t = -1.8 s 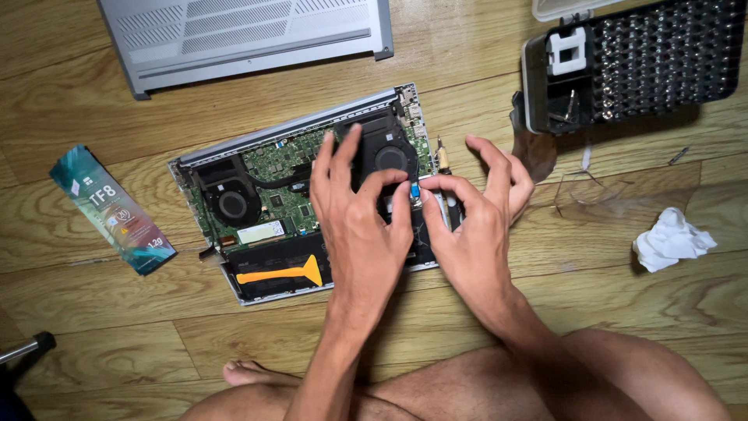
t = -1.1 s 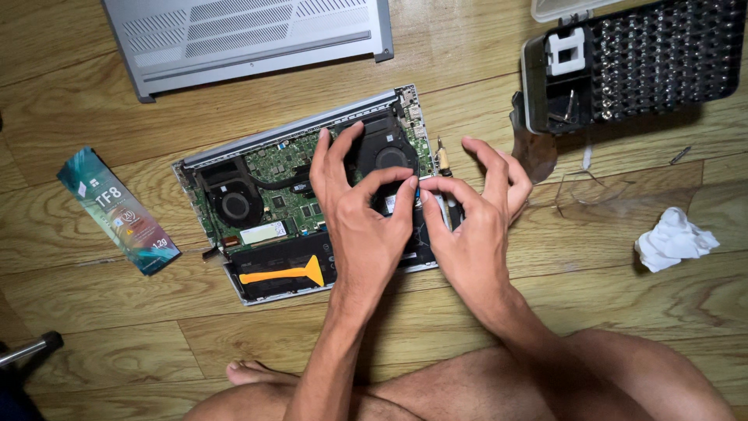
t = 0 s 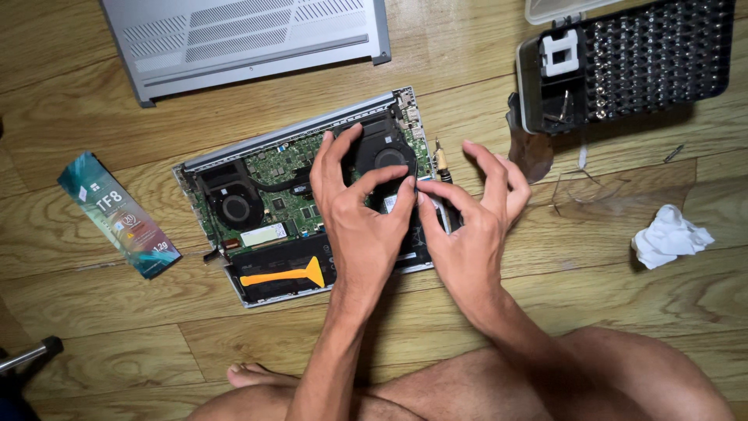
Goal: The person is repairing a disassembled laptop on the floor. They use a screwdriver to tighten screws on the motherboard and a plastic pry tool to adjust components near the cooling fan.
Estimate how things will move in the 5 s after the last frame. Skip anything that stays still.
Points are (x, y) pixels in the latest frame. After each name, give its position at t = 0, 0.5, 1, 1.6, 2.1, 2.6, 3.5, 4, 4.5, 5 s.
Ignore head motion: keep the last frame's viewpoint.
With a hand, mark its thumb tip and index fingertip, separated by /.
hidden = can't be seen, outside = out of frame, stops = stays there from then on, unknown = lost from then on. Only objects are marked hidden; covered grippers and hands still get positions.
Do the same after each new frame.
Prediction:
left hand: (405, 177)/(407, 169) (406, 176)/(405, 169) (407, 175)/(404, 169) (407, 179)/(403, 169) (404, 177)/(400, 167) (403, 178)/(400, 168) (405, 180)/(400, 166) (404, 180)/(400, 163) (386, 181)/(395, 159) (397, 182)/(397, 158)
right hand: (424, 190)/(419, 186) (423, 186)/(417, 186) (421, 186)/(417, 188) (429, 179)/(432, 182) (420, 173)/(433, 176) (421, 173)/(434, 177) (420, 169)/(431, 174) (425, 184)/(427, 181) (431, 178)/(427, 178) (416, 190)/(417, 187)

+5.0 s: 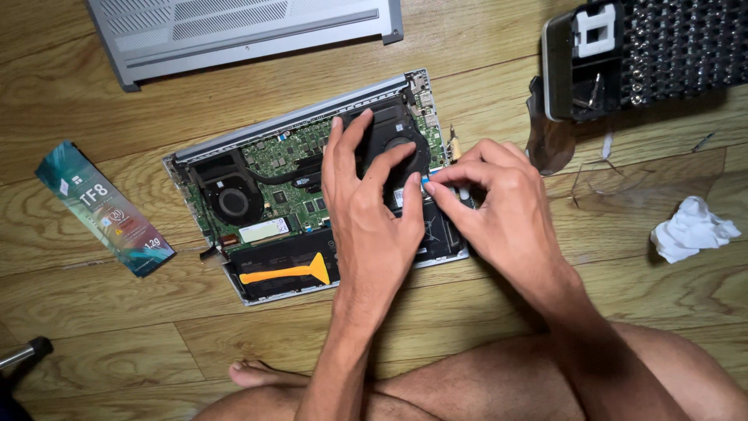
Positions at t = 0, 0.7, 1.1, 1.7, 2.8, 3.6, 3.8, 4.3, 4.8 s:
left hand: (411, 175)/(412, 149) (417, 170)/(414, 148) (420, 172)/(411, 144) (416, 177)/(411, 143) (414, 180)/(411, 144) (435, 177)/(418, 143) (437, 183)/(418, 143) (427, 181)/(418, 144) (425, 181)/(416, 146)
right hand: (430, 183)/(431, 180) (438, 178)/(441, 180) (436, 181)/(436, 183) (432, 187)/(431, 177) (430, 181)/(430, 175) (448, 167)/(440, 158) (441, 163)/(457, 161) (429, 160)/(455, 161) (430, 160)/(452, 161)

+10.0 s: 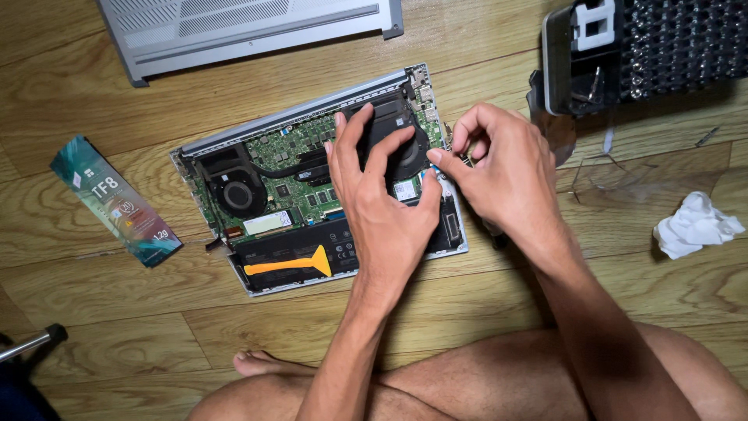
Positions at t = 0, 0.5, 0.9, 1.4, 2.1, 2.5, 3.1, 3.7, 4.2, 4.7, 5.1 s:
left hand: (426, 173)/(413, 133) (423, 169)/(408, 132) (421, 166)/(406, 131) (422, 166)/(406, 128) (420, 166)/(404, 125) (420, 165)/(404, 124) (421, 166)/(401, 124) stops
right hand: (433, 153)/(461, 155) (431, 153)/(463, 152) (432, 154)/(456, 150) (434, 154)/(455, 153) (439, 149)/(452, 152) (439, 145)/(453, 148) (441, 150)/(452, 148) (440, 193)/(444, 180) (436, 182)/(432, 172) (430, 181)/(432, 168) (435, 177)/(435, 168)

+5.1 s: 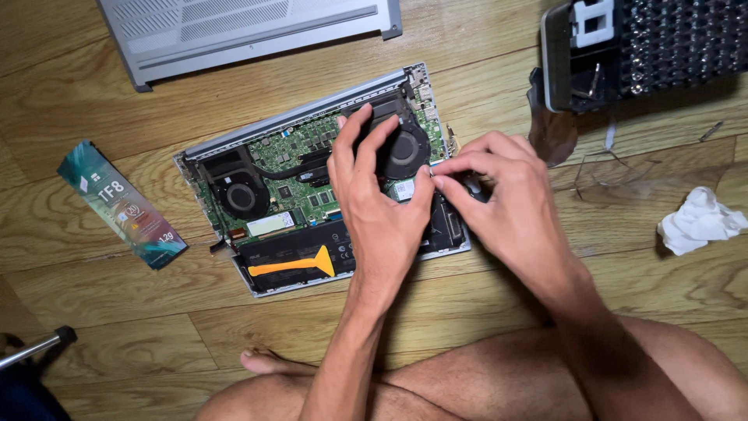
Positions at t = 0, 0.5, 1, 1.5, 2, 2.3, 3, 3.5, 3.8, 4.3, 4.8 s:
orange plastic pry tool: (296, 264) (296, 264) (296, 264) (296, 264) (285, 266) (304, 256) (484, 160) (473, 143) (470, 140) (468, 141) (481, 139)
left hand: (421, 168)/(396, 121) (420, 173)/(395, 125) (420, 171)/(395, 124) (390, 170)/(361, 128) (332, 170)/(311, 123) (341, 161)/(319, 119) (431, 183)/(404, 120) (416, 187)/(408, 124) (416, 183)/(408, 122) stops
right hand: (434, 178)/(433, 170) (477, 156)/(480, 141) (469, 230)/(514, 250) (377, 277)/(385, 272) (361, 273)/(368, 271) (364, 270)/(371, 267) (500, 135)/(513, 148) (465, 132)/(497, 113) (457, 133)/(490, 105) (457, 129)/(490, 98) (470, 124)/(509, 90)

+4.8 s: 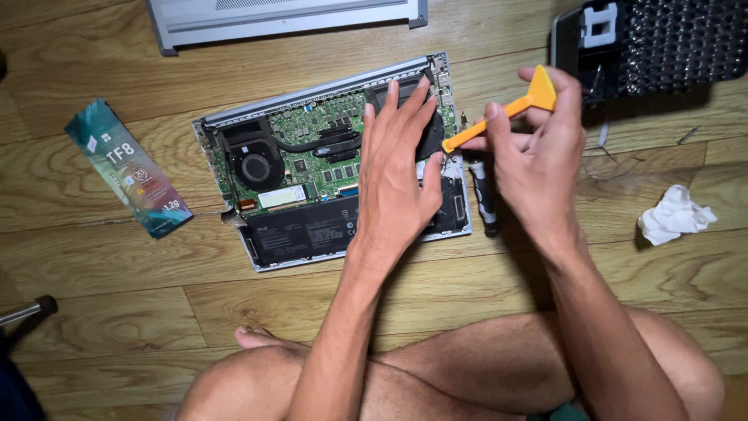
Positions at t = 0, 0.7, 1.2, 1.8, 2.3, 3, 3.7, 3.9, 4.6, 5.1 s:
orange plastic pry tool: (506, 113) (504, 112) (509, 111) (518, 119) (525, 129) (508, 98) stops
left hand: (431, 159)/(435, 98) (431, 161)/(435, 99) (429, 160)/(435, 99) (410, 147)/(445, 106) (431, 172)/(442, 97) (418, 143)/(421, 99) (412, 143)/(432, 105) stops
right hand: (493, 104)/(530, 75) (485, 108)/(519, 80) (493, 107)/(533, 74) (500, 127)/(516, 98) (494, 129)/(520, 94) (451, 149)/(448, 129) (447, 143)/(444, 123) (453, 135)/(451, 111) (463, 126)/(463, 97) (459, 127)/(457, 99)

